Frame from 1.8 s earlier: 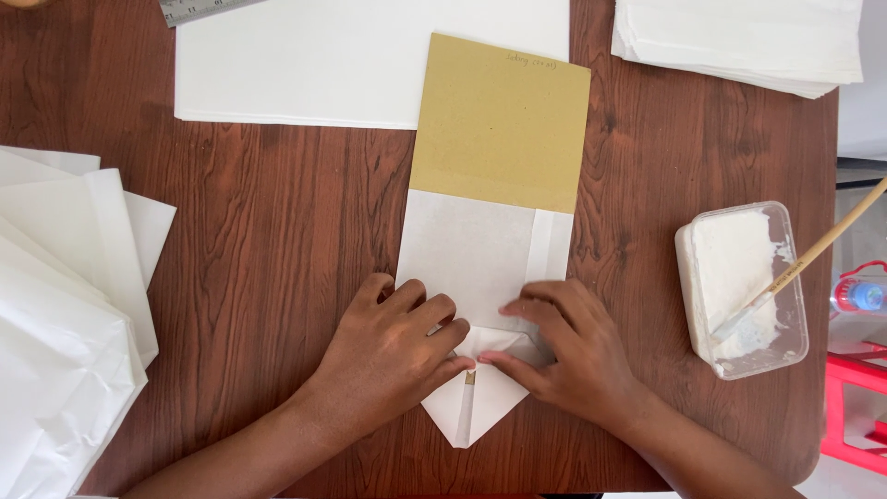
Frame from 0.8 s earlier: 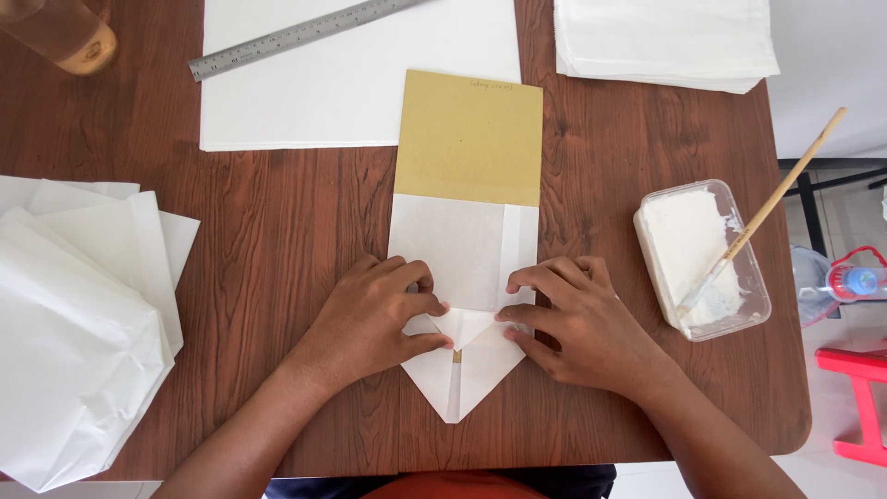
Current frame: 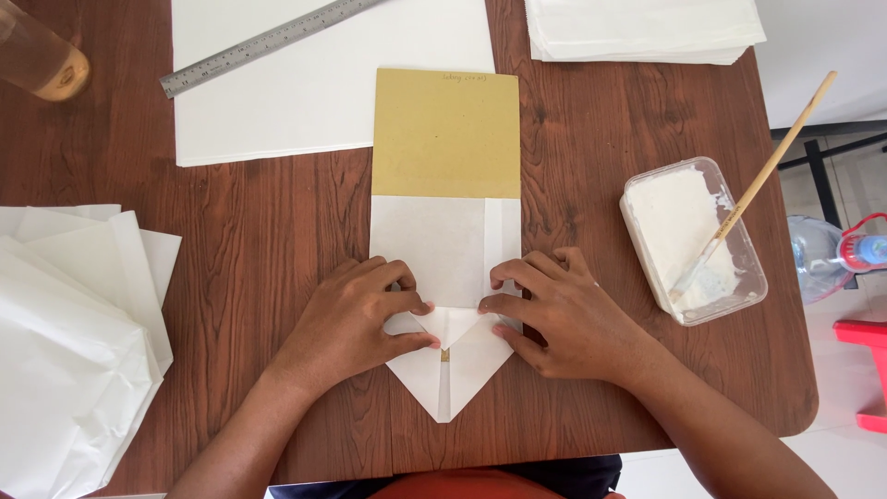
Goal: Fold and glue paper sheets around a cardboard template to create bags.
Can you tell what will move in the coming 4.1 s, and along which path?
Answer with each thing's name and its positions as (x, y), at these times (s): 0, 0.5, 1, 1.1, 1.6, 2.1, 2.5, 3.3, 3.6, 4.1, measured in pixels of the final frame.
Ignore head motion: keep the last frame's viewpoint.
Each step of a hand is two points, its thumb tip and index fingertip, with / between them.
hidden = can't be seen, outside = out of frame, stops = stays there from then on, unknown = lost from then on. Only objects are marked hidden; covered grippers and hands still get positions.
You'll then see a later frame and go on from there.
white paper bag: (445, 295) (446, 292) (446, 293) (446, 292) (446, 294) (473, 292) (492, 288) (461, 314) (452, 315) (442, 315)
yellow-brown cardboard template: (446, 139) (446, 139) (446, 139) (446, 139) (446, 139) (443, 131) (456, 131) (424, 154) stops
wooden glue brush: (754, 189) (754, 189) (754, 189) (754, 189) (754, 189) (754, 189) (819, 171) (715, 356) (562, 489) (579, 460)
left hand: (429, 337)/(421, 316) (431, 333)/(423, 315) (430, 333)/(421, 316) (429, 334)/(421, 315) (414, 352)/(419, 323) (489, 427)/(484, 339) (484, 442)/(475, 382) (427, 413)/(448, 374) (409, 419)/(435, 386) (402, 416)/(424, 389)
right hand: (503, 327)/(494, 313) (501, 324)/(496, 315) (502, 322)/(499, 304) (500, 324)/(498, 310) (505, 314)/(508, 293) (832, 134)/(876, 128) (807, 137)/(802, 168) (745, 355)/(715, 336) outside/(589, 486) (633, 475)/(613, 459)

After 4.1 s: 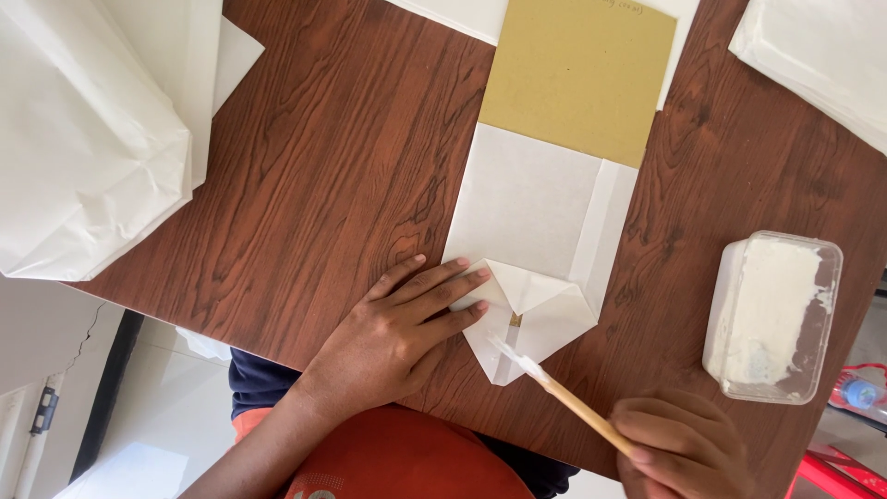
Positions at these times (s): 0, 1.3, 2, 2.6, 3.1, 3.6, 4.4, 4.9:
white paper bag: (535, 249) (544, 247) (547, 249) (549, 248) (552, 247) (553, 247) (554, 258) (547, 271)
wooden glue brush: (617, 438) (675, 456) (616, 460) (664, 448) (669, 458) (662, 464) (879, 342) outside
left hand: (449, 324)/(481, 310) (460, 321)/(492, 302) (462, 320)/(494, 304) (464, 318)/(497, 301) (464, 314)/(502, 296) (464, 315)/(502, 299) (505, 414)/(502, 330) (496, 402)/(514, 342)
right hand: (659, 473)/(635, 450) (730, 488)/(681, 458) (636, 462)/(655, 496) (690, 454)/(687, 458) outside/(682, 464) (692, 493)/(646, 455) outside outside/(873, 308)

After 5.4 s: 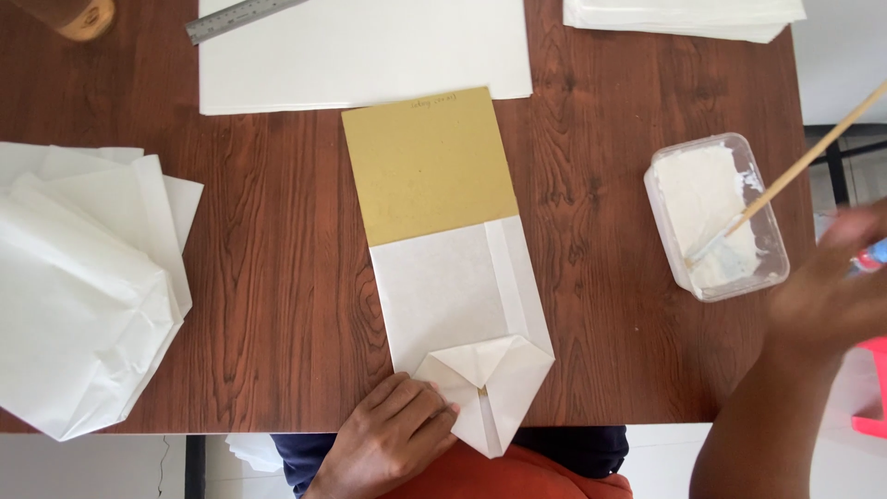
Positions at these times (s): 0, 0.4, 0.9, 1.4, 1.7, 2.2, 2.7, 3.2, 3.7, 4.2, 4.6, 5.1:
white paper bag: (462, 326) (448, 308) (454, 297) (450, 291) (450, 289) (449, 277) (448, 266) (450, 264) (454, 263) (459, 268) (462, 277) (473, 288)
yellow-brown cardboard template: (431, 172) (437, 141) (439, 134) (441, 133) (452, 132) stops
left hand: (453, 409)/(448, 413) (422, 392)/(419, 383) (431, 380)/(421, 387) (421, 372)/(418, 382) (419, 370)/(419, 378) (437, 360)/(434, 364) (445, 348)/(436, 354) (440, 330)/(434, 343) (458, 324)/(435, 325) (460, 326)/(436, 302) (459, 367)/(444, 311) (467, 379)/(460, 312)
right hand: (853, 225)/(859, 222) (510, 383)/(510, 354) (530, 349)/(517, 359) (504, 370)/(500, 372) (501, 372)/(492, 375) (497, 373)/(496, 353) (495, 355)/(498, 354) (484, 344)/(496, 343) (484, 335)/(493, 339) (503, 354)/(530, 326) (489, 336)/(506, 286) (501, 342)/(510, 313)

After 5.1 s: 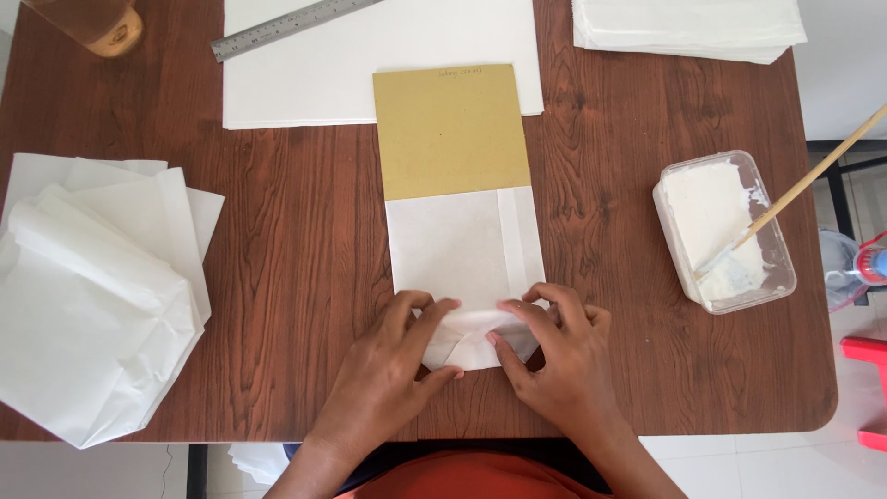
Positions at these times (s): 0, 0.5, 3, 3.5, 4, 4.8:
white paper bag: (464, 279) (469, 281) (394, 295) outside (6, 378) (6, 378)
yellow-brown cardboard template: (452, 136) (452, 136) (452, 136) (452, 136) (535, 256) (508, 282)
left hand: (459, 370)/(452, 303) (485, 432)/(466, 355) outside (27, 483)/(89, 489) (236, 414)/(224, 432) (432, 152)/(422, 95)
right hand: (492, 334)/(501, 305) (508, 393)/(504, 361) (462, 372)/(465, 383) unknown

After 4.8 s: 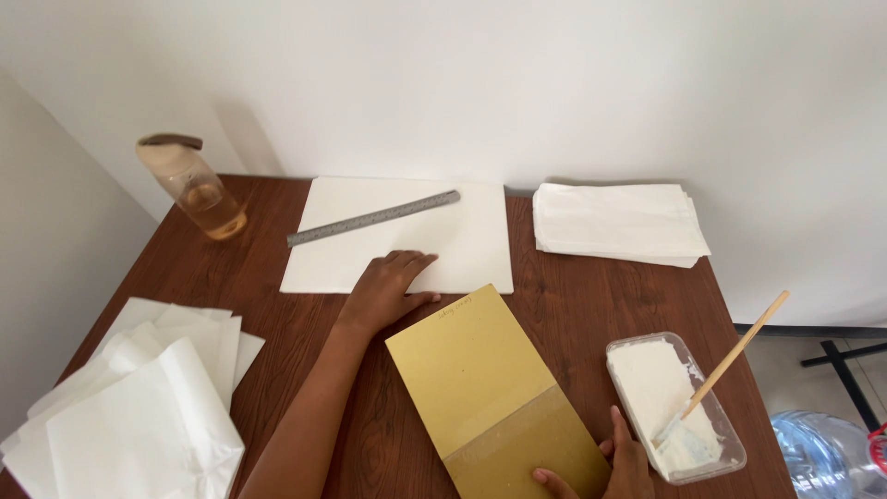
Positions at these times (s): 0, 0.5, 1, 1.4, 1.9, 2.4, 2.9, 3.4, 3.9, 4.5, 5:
yellow-brown cardboard template: (499, 413) (499, 403) (494, 400) (497, 393) (527, 391) (557, 389) (587, 387) (481, 412) (478, 360) (454, 315) (466, 305)
white paper sheet: (402, 236) (405, 243) (392, 238) (396, 207) (369, 204) (429, 371) (397, 399) (341, 388) (383, 378) (401, 376) (401, 376)
left hand: (437, 295)/(434, 258) (443, 297)/(442, 272) (422, 280)/(423, 241) (362, 205)/(357, 190) (436, 260)/(444, 239) (511, 476)/(517, 448) (421, 456)/(417, 404) outside/(454, 495) (371, 390)/(372, 348) (376, 419)/(367, 371) (379, 409)/(368, 362)
right hand: (540, 476)/(623, 407) (564, 472)/(605, 431) (565, 475)/(596, 439) (570, 465)/(586, 441) unknown

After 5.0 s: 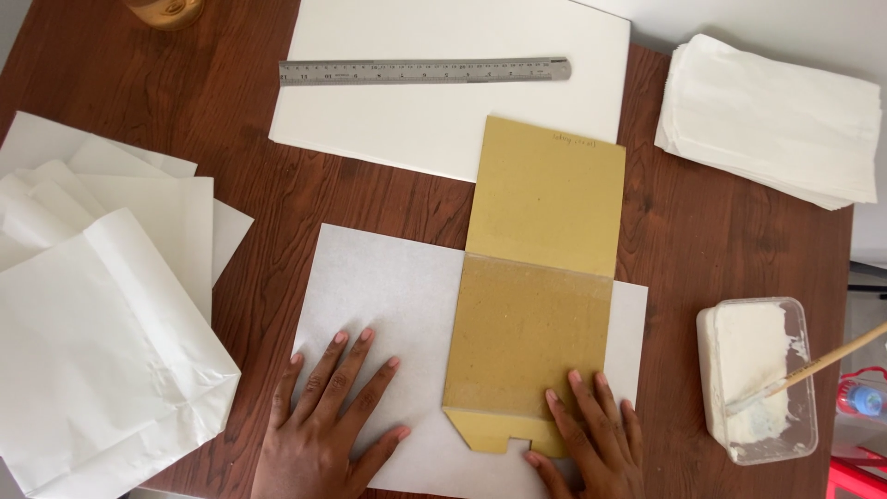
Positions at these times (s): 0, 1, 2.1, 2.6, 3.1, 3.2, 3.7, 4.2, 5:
white paper sheet: (432, 358) (432, 358) (432, 358) (432, 358) (432, 358) (431, 357) (434, 380) (493, 373) (520, 393)
left hand: (407, 422)/(396, 357) (407, 416)/(395, 355) (401, 414)/(391, 353) (398, 413)/(387, 356) (386, 410)/(351, 367) (372, 425)/(309, 385) (387, 465)/(321, 437) outside/(533, 456) (516, 416)/(525, 339)
right hand: (529, 450)/(551, 397) (532, 446)/(550, 403) (529, 443)/(545, 399) (527, 442)/(544, 399) (534, 444)/(550, 398) (535, 450)/(550, 400) (535, 457)/(545, 412) (573, 462)/(581, 403) (599, 454)/(592, 404)

